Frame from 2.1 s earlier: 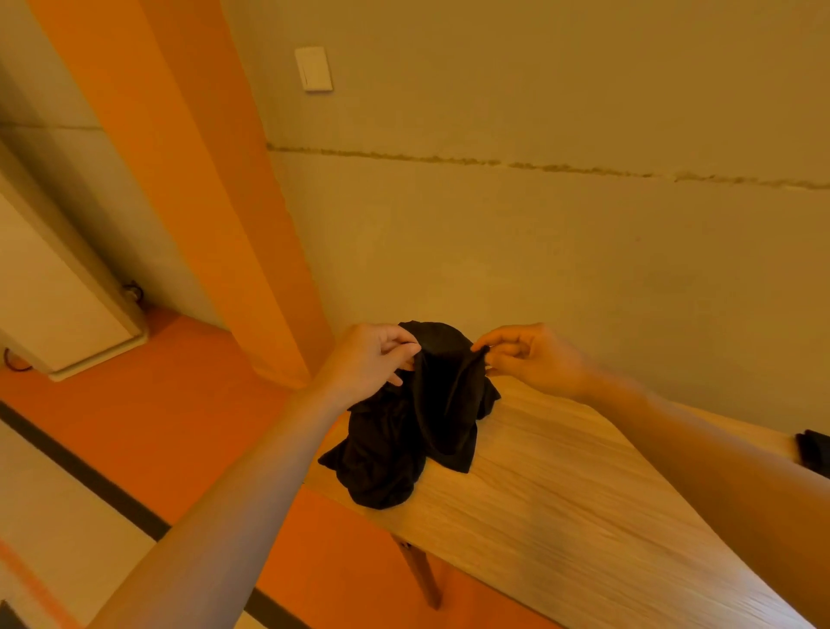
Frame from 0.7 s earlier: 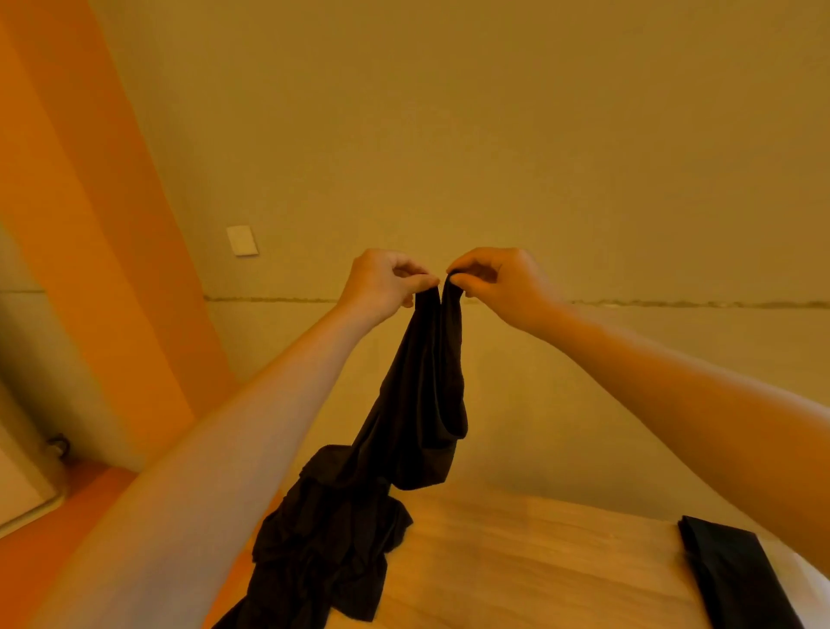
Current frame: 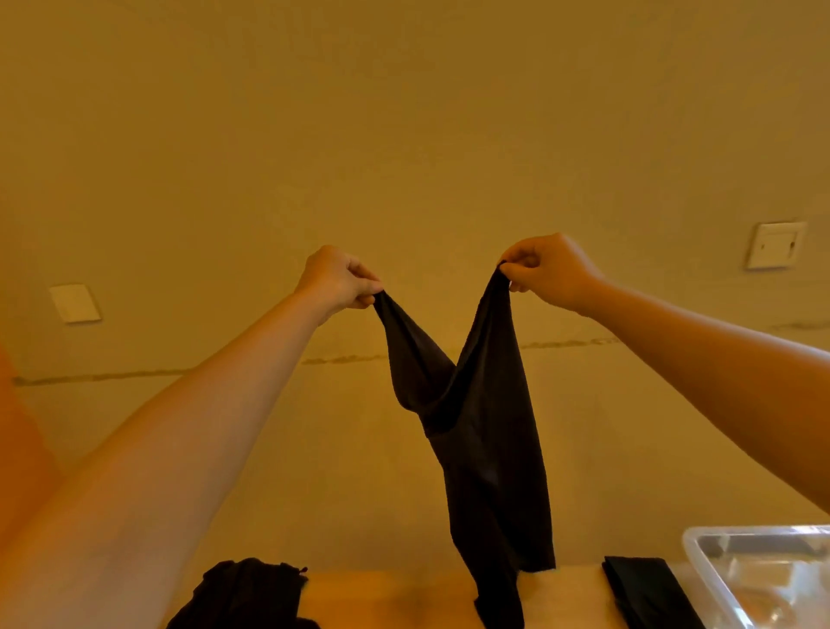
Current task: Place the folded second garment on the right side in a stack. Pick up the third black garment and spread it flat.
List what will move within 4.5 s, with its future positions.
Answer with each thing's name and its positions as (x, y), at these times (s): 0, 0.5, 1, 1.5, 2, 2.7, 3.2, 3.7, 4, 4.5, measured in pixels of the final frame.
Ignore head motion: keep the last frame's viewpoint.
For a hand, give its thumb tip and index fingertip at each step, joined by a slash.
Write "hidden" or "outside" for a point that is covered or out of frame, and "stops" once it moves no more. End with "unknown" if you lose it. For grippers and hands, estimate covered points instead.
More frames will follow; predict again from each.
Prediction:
black sleeveless shirt: (482, 428) (470, 410) (449, 393) (474, 523) outside outside stops
left hand: (376, 288)/(376, 287) (326, 305)/(324, 302) (322, 307)/(322, 306) (309, 509)/(314, 505) outside outside outside outside outside outside/(379, 594)
right hand: (506, 266)/(499, 269) (600, 262)/(594, 270) (603, 290)/(600, 292) (654, 494)/(645, 491) outside outside outside outside outside (552, 620)/(579, 582)

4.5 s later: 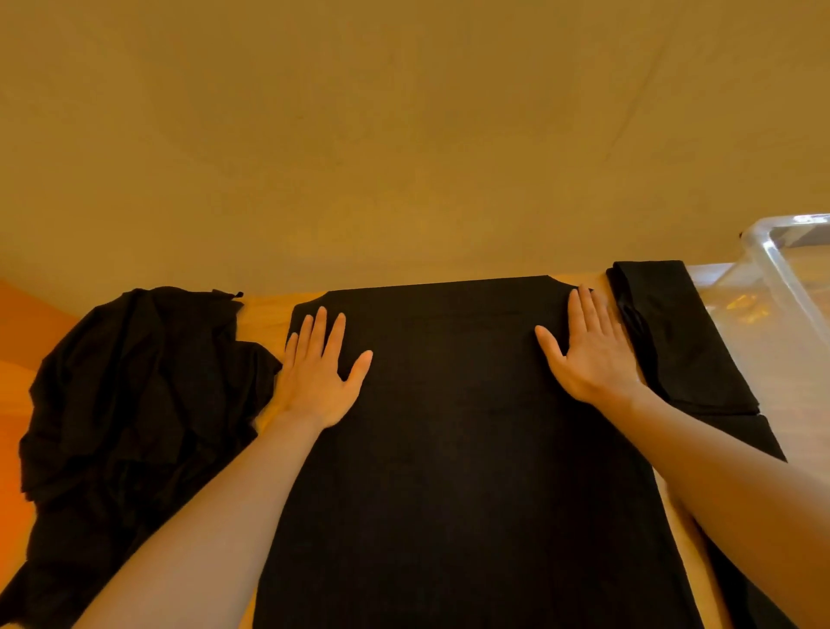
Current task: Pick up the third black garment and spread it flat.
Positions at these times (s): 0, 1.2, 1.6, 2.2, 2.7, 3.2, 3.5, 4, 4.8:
black sleeveless shirt: (460, 447) (460, 447) (460, 447) (461, 464) (463, 473) (469, 514) (462, 491) (455, 379) (454, 376)
left hand: (364, 351)/(336, 313) outside/(335, 588) outside outside outside outside outside (261, 319)/(262, 315) (396, 366)/(376, 329)
right hand: (542, 327)/(580, 290) (617, 608)/(597, 533) outside/(656, 607) outside outside outside outside (650, 287)/(643, 285) (525, 343)/(529, 307)

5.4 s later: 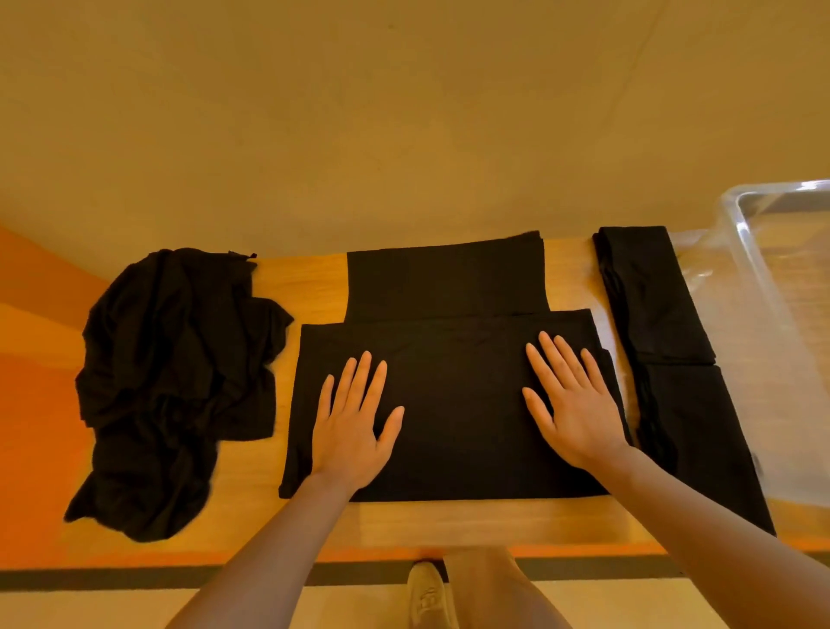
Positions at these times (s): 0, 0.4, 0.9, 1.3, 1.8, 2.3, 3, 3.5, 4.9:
black sleeveless shirt: (451, 379) (457, 412) (461, 410) (461, 410) (461, 410) (461, 410) (449, 418) (445, 413) (448, 364)
left hand: (397, 405)/(378, 363) (400, 467)/(381, 418) (377, 411)/(353, 367) (458, 311)/(441, 275) (435, 291)/(410, 260) (368, 292)/(348, 263) (316, 382)/(312, 370) (299, 382)/(291, 377) (314, 244)/(306, 238)
right hand: (528, 386)/(534, 343) (546, 449)/(552, 402) (542, 399)/(557, 355) (509, 289)/(518, 256) (501, 287)/(511, 249) (478, 285)/(481, 255) (568, 363)/(567, 335) (566, 355)/(573, 342) (554, 245)/(563, 227)

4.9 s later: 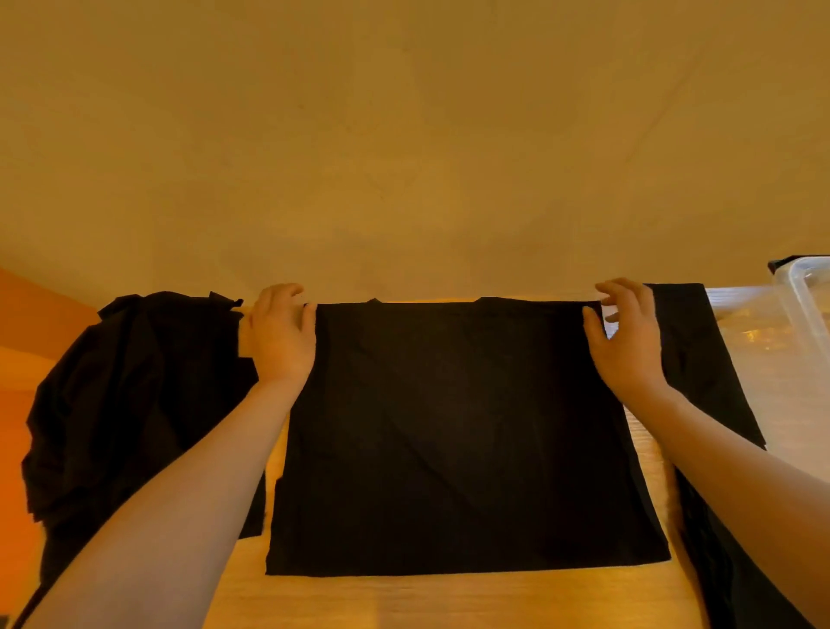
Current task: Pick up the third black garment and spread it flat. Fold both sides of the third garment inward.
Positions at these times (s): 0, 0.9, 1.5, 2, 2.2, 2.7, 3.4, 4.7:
black sleeveless shirt: (456, 434) (456, 434) (456, 434) (456, 434) (456, 434) (456, 434) (456, 434) (462, 502)
left hand: (310, 299)/(301, 289) (394, 348)/(376, 305) (368, 445)/(340, 396) (432, 511)/(416, 456) (378, 520)/(357, 462) (350, 528)/(310, 468) (325, 614)/(315, 539) outside
right hand: (587, 310)/(596, 287) (511, 344)/(525, 301) (561, 433)/(580, 386) (458, 518)/(463, 465) (511, 521)/(523, 464) (575, 521)/(615, 477) (572, 609)/(600, 541) outside

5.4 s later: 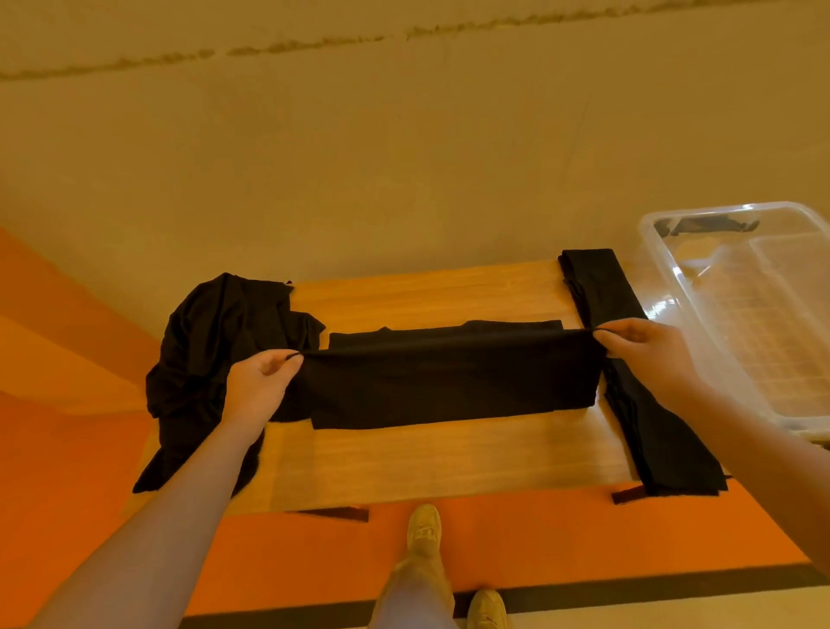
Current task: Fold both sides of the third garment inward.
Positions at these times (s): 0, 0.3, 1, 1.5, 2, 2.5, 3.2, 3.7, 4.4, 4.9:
black sleeveless shirt: (451, 374) (447, 342) (435, 340) (436, 336) (436, 334) (441, 341) (445, 300) (455, 237) (461, 270) (455, 263)
left hand: (299, 356)/(299, 347) (314, 295)/(311, 296) (429, 324)/(428, 317) (429, 340)/(431, 324) (436, 352)/(439, 328) (436, 303)/(427, 299) (412, 224)/(421, 230) (364, 155)/(376, 163) (379, 195)/(368, 202) (378, 158)/(373, 163)
right hand: (600, 334)/(596, 327) (572, 274)/(574, 276) (443, 322)/(442, 318) (436, 333)/(432, 327) (438, 332)/(434, 331) (428, 331)/(427, 327) (500, 297)/(502, 282) (566, 181)/(561, 169) (585, 193)/(577, 184) (555, 150)/(550, 149)

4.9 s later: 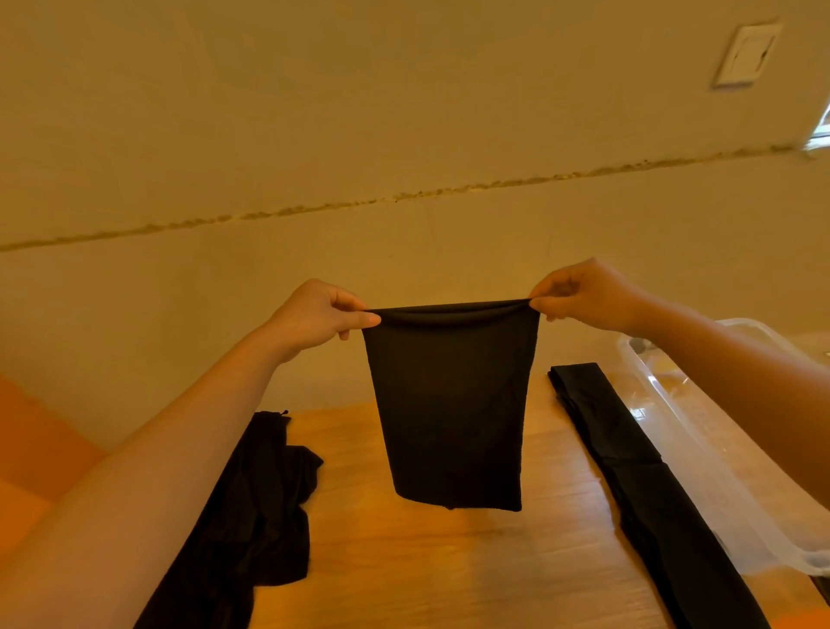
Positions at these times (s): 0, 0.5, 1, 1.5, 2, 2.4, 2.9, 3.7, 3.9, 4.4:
black sleeveless shirt: (454, 402) (445, 338) (461, 507) (469, 539) stops
left hand: (380, 316)/(375, 318) (371, 348)/(370, 339) outside/(408, 626) (463, 582)/(454, 549) (475, 608)/(449, 558) (466, 534)/(448, 496) (431, 526)/(406, 490) (405, 455)/(389, 428) (420, 470)/(403, 438) outside/(453, 623)
right hand: (533, 302)/(528, 302) (523, 319)/(514, 316) (567, 604)/(548, 596) (498, 590)/(486, 552) (513, 610)/(532, 538) (473, 549)/(473, 501) (491, 515)/(504, 469) (475, 447)/(488, 413) (483, 460)/(494, 426) outside/(516, 614)

